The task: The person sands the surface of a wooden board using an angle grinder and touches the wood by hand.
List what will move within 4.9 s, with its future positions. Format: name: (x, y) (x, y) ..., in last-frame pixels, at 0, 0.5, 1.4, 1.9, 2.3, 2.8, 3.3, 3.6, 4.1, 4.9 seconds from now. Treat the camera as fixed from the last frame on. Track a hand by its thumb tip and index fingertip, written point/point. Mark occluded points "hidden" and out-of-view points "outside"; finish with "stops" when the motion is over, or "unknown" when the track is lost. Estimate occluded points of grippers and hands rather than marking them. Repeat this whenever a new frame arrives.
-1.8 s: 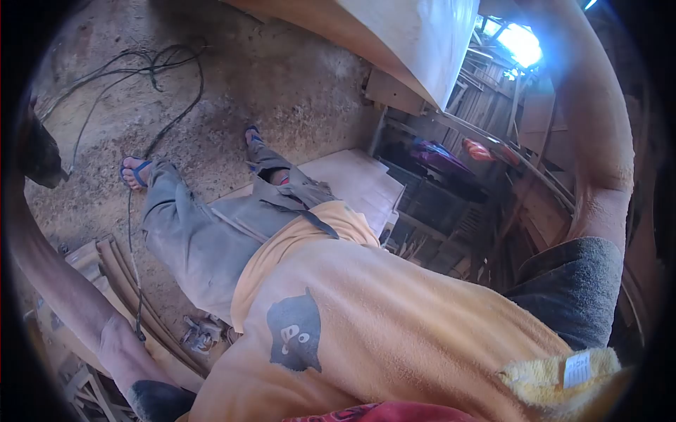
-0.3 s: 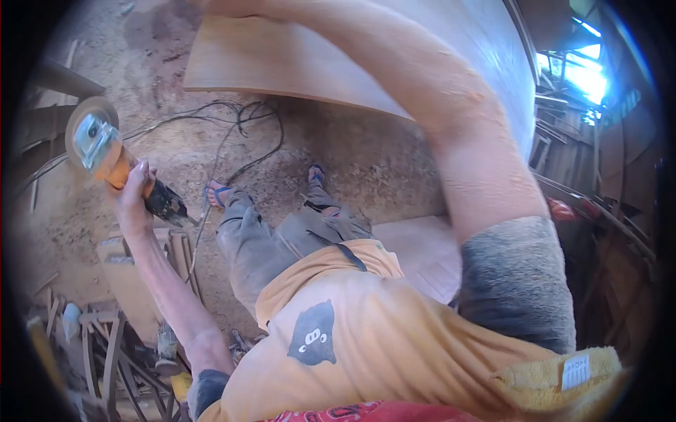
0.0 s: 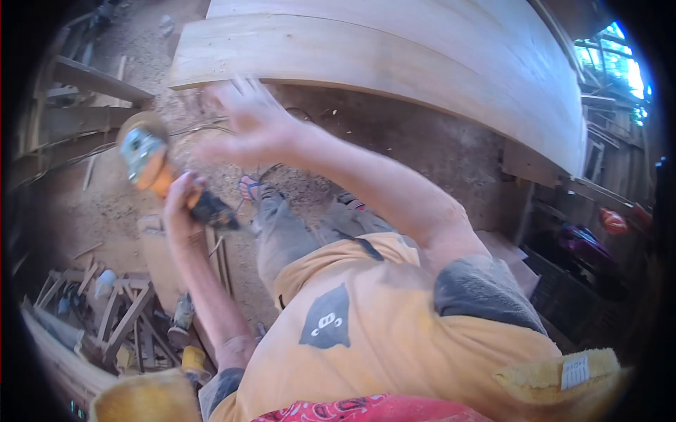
orange corded angle grinder: (166, 179) (454, 131) (258, 75) (467, 130) (500, 147) (397, 73) (381, 66) (363, 63) (231, 33) (478, 114)
left hand: (185, 177)/(190, 170) (470, 144)/(459, 139) (281, 70)/(274, 73) (482, 148)/(471, 139) (554, 176)/(549, 130) unknown
right hand: (202, 151)/(211, 88) (443, 187)/(434, 162) (261, 145)/(262, 126) (450, 181)/(446, 164) (487, 178)/(483, 171) (389, 120)/(388, 114) (367, 117)/(371, 113) (350, 115)/(354, 112) (237, 91)/(254, 94) (464, 147)/(460, 142)

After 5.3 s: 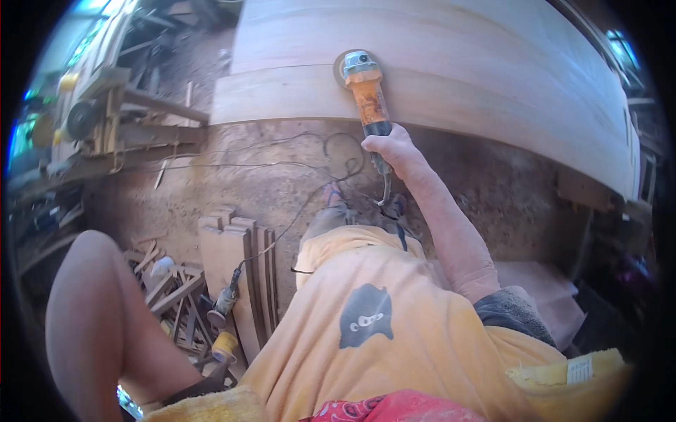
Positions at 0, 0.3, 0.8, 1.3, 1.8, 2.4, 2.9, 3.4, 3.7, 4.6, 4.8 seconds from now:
orange corded angle grinder: (369, 99) (248, 92) (347, 100) (465, 126) (351, 71) (244, 72) (241, 68) (342, 43) (274, 26) (333, 109) (447, 133)
left hand: outside (47, 193)/(43, 177) (418, 358)/(427, 330) (428, 127)/(421, 114) (264, 68)/(251, 54) (253, 69)/(258, 73) (254, 64)/(256, 64) (315, 67)/(307, 53) (243, 78)/(229, 65) (349, 112)/(345, 111) (465, 144)/(457, 137)
right hand: (366, 143)/(370, 140) (259, 128)/(270, 131) (346, 147)/(354, 144) (455, 165)/(455, 160) (338, 109)/(348, 108) (247, 111)/(256, 108) (237, 102)/(246, 97) (326, 74)/(336, 76) (271, 53)/(280, 56) (320, 160)/(330, 149) (426, 175)/(429, 164)

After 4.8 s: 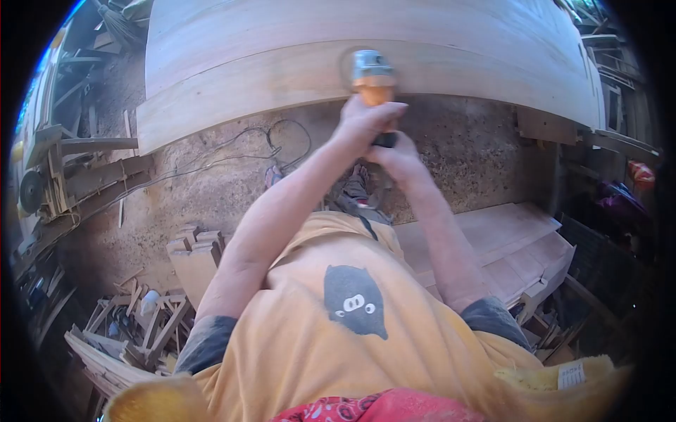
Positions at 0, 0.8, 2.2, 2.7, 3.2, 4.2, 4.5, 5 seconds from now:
orange corded angle grinder: (377, 99) (242, 114) (135, 150) (324, 91) (504, 96) (377, 70) (526, 101) (459, 84)
left hand: (400, 107)/(390, 101) (258, 110)/(258, 109) (139, 134)/(143, 136) (345, 83)/(336, 83) (518, 105)/(507, 103) (389, 61)/(380, 64) (541, 111)/(529, 105) (480, 87)/(468, 85)
right hand: (362, 152)/(364, 138) (251, 170)/(257, 154) (154, 185)/(165, 167) (331, 145)/(336, 134) (495, 128)/(491, 122) (392, 124)/(389, 116) (517, 132)/(512, 125) (464, 131)/(458, 123)

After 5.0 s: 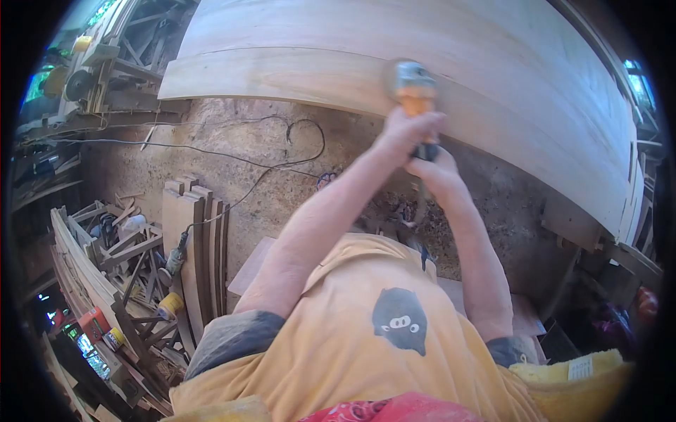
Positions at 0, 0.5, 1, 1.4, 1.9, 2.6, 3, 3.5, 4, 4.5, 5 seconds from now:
orange corded angle grinder: (418, 110) (234, 91) (513, 163) (498, 173) (262, 100) (335, 116) (198, 92) (399, 129) (557, 197) (505, 166) (563, 202)
left hand: (441, 117)/(433, 115) (244, 78)/(251, 85) (528, 174)/(518, 166) (516, 191)/(507, 180) (274, 94)/(276, 97) (346, 125)/(346, 119) (204, 81)/(212, 87) (417, 137)/(412, 136) (567, 210)/(560, 204) (524, 177)/(515, 172) (574, 213)/(567, 204)
right hand: (408, 164)/(410, 156) (245, 133)/(263, 122) (490, 200)/(489, 194) (475, 218)/(475, 207) (263, 149)/(279, 141) (319, 174)/(328, 164) (200, 130)/(217, 124) (380, 185)/(386, 176) (538, 231)/(536, 221) (489, 212)/(488, 203) (545, 233)/(544, 226)

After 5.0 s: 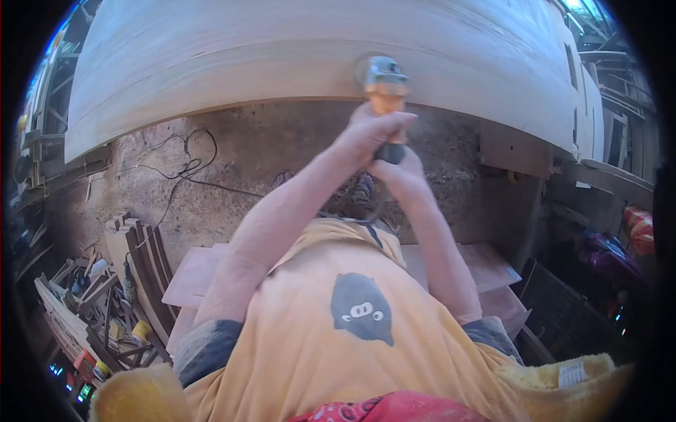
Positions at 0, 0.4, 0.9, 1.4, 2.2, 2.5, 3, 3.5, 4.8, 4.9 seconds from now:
orange corded angle grinder: (388, 109) (479, 114) (215, 89) (358, 84) (487, 117) (411, 86) (174, 82) (361, 70) (375, 48) (376, 47)
left hand: (411, 116)/(401, 110) (496, 126)/(485, 117) (232, 74)/(233, 80) (347, 90)/(340, 86) (246, 62)/(217, 50) (200, 68)/(182, 55) (136, 96)/(124, 92) (225, 66)/(206, 47) (276, 57)/(260, 33) (252, 56)/(234, 35)
right hand: (368, 163)/(372, 154) (461, 155)/(458, 147) (235, 136)/(248, 125) (345, 119)/(348, 110) (471, 128)/(474, 127) (396, 108)/(404, 107) (179, 109)/(196, 105) (348, 106)/(359, 104) (364, 76)/(373, 80) (364, 74)/(373, 79)

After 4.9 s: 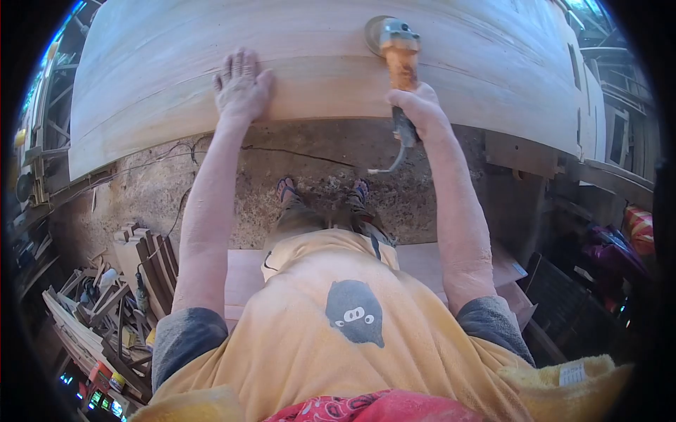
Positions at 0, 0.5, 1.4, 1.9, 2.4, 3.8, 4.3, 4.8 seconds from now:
orange corded angle grinder: (402, 69) (319, 63) (271, 54) (472, 52) (268, 18) (453, 43) (469, 47) (366, 5)
left hand: (271, 71)/(250, 49) (236, 72)/(218, 56) (196, 81)/(172, 74) unknown
right hand: (391, 96)/(398, 100) (319, 99)/(332, 99) (274, 83)/(294, 82) (454, 60)/(455, 69) (267, 43)/(283, 47) (438, 50)/(440, 57) (456, 60)/(459, 66) (358, 26)/(366, 28)

